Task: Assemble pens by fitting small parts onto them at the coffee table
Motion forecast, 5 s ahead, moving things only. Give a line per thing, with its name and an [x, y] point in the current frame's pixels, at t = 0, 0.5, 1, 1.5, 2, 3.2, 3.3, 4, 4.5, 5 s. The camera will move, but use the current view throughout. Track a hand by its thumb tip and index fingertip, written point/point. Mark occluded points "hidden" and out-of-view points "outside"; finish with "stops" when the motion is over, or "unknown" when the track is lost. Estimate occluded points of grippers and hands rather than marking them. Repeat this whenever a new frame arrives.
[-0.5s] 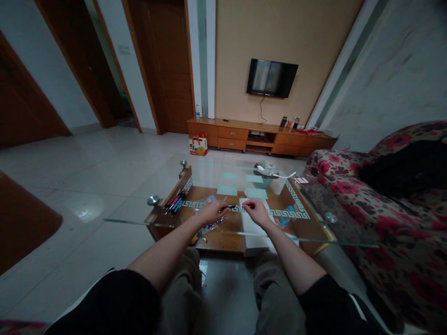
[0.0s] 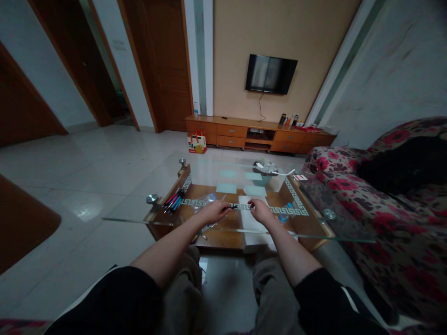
small clear pen part: hidden hidden hidden hidden hidden [239, 205] [240, 205] [243, 197] [261, 205] [255, 205]
left hand: [231, 210]/[229, 213] [229, 211]/[231, 209] [233, 211]/[233, 209] [233, 210]/[234, 209] [232, 209]/[234, 209] [231, 209]/[234, 208] [231, 209]/[236, 205] [229, 207]/[232, 204] stops
right hand: [253, 208]/[249, 204] [247, 200]/[247, 197] [236, 206]/[240, 213] [236, 207]/[238, 210] [237, 207]/[238, 209] [238, 208]/[237, 206] [237, 208]/[237, 204] [246, 198]/[247, 194] [261, 205]/[261, 201] [257, 208]/[254, 203]

